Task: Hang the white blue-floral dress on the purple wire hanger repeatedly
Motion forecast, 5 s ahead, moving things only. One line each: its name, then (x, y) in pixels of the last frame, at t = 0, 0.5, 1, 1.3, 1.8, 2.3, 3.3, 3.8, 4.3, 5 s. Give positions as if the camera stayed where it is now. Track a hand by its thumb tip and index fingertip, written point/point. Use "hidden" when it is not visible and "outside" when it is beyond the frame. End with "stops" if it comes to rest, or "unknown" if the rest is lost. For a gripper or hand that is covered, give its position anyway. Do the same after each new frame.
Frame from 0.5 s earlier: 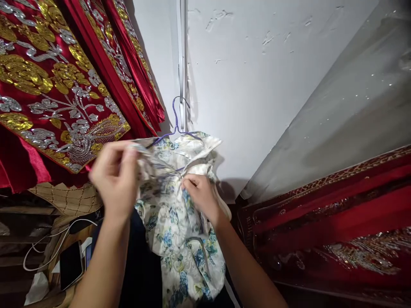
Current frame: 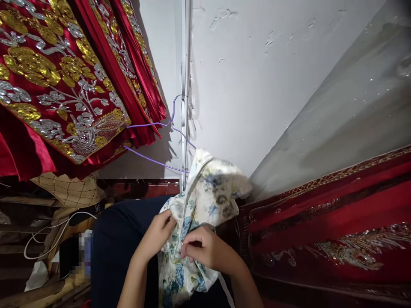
white blue-floral dress: (193, 221) (194, 249) (194, 243) (178, 219) (182, 222) (182, 218) (187, 210) (182, 209) stops
purple wire hanger: (170, 135) (170, 135) (170, 135) (170, 135) (170, 135) (176, 134) (177, 134) (176, 133) (176, 131) (180, 133)
left hand: (178, 216)/(176, 224) (190, 226)/(198, 201) (175, 224)/(177, 225) (131, 185)/(129, 189) (136, 181)/(137, 181) (142, 145)/(151, 138) (143, 146)/(148, 141) (132, 144)/(138, 137) (134, 149)/(141, 141) (139, 149)/(144, 147)
right hand: (186, 245)/(185, 260) (203, 222)/(185, 235) (221, 205)/(235, 213) (207, 158)/(209, 159) (212, 168)/(217, 171) (224, 170)/(223, 150) unknown

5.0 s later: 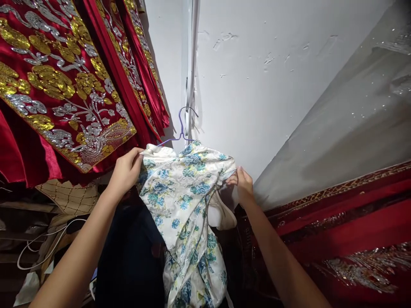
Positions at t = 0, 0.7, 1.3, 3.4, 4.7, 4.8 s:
white blue-floral dress: (186, 218) (189, 250) (188, 248) (187, 217) (187, 227) (189, 227)
purple wire hanger: (182, 141) (176, 190) (176, 199) (221, 143) (188, 146) (189, 146)
left hand: (143, 157)/(148, 155) (191, 210)/(187, 211) (185, 215)/(176, 229) (142, 162)/(158, 160) (154, 201)/(155, 196) (157, 201)/(157, 196)

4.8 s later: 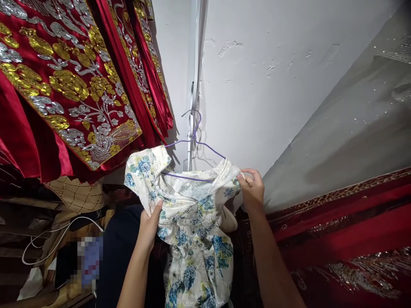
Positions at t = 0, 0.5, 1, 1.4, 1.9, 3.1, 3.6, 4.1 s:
white blue-floral dress: (191, 227) (185, 227) (185, 221) (179, 220) (188, 222) (189, 218) (189, 217) (187, 214)
left hand: (160, 201)/(160, 196) (160, 204)/(159, 199) (165, 209)/(163, 202) (166, 218)/(165, 209) (170, 221)/(165, 215) (188, 226)/(190, 219) (191, 230)/(192, 237) (194, 229)/(197, 232)
right hand: (238, 175)/(240, 170) (213, 159)/(208, 156) (198, 205)/(197, 210) (188, 202)/(189, 218) (188, 227)/(189, 240) (188, 223)/(190, 232) (190, 225)/(192, 237) (214, 146)/(213, 157)

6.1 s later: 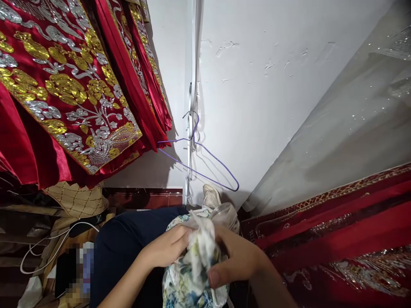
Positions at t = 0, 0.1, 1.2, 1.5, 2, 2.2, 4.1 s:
white blue-floral dress: (196, 257) (201, 254) (195, 243) (198, 243) (197, 236) (196, 232) (201, 219)
purple wire hanger: (194, 148) (194, 148) (194, 148) (194, 148) (194, 148) (206, 146) (196, 143)
left hand: (198, 231)/(200, 247) (197, 240)/(194, 248) (168, 226)/(174, 219) (161, 226)/(171, 235) (140, 185)/(149, 179) (145, 163)/(154, 152) (158, 154)/(155, 158)
right hand: (210, 278)/(206, 258) (217, 247)/(214, 245) (203, 175)/(201, 179) (205, 171)/(201, 169) (231, 182)/(238, 183) (224, 184)/(231, 187) (254, 160)/(235, 162)

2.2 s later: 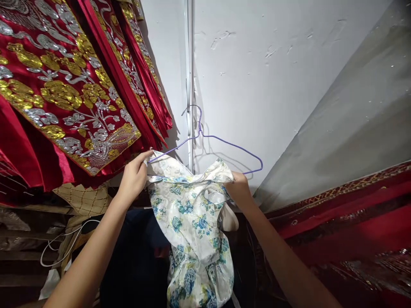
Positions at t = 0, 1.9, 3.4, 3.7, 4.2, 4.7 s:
white blue-floral dress: (196, 229) (200, 216) (186, 207) (190, 212) (187, 220) (184, 221)
purple wire hanger: (202, 143) (192, 141) (170, 130) (185, 138) (184, 141) (184, 141)
left hand: (144, 163)/(153, 152) (156, 153)/(154, 158) unknown
right hand: (225, 181)/(232, 183) (254, 155)/(236, 158) (239, 136)/(231, 139) (254, 162)/(245, 163) (207, 213)/(205, 218) (189, 214)/(189, 221)

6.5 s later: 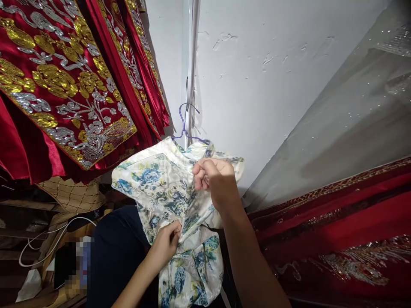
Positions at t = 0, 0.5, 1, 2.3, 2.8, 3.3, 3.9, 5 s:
white blue-floral dress: (183, 214) (182, 217) (183, 213) (192, 254) (185, 230) (185, 235) (187, 231) (190, 214)
purple wire hanger: (184, 138) (184, 138) (184, 138) (184, 138) (184, 138) (184, 138) (192, 146) (180, 139)
left hand: (182, 235)/(180, 241) (180, 172)/(187, 167) (122, 181)/(123, 182) (189, 231)/(191, 239) (148, 209)/(142, 217) (138, 183)/(137, 186) (147, 163)/(152, 151) (137, 153)/(144, 157)
right hand: (200, 164)/(195, 173) (191, 176)/(187, 190) (186, 217)/(187, 228) (210, 238)/(212, 240) (194, 166)/(193, 159) (200, 195)/(200, 178) (205, 188)/(199, 188) (248, 152)/(229, 153)

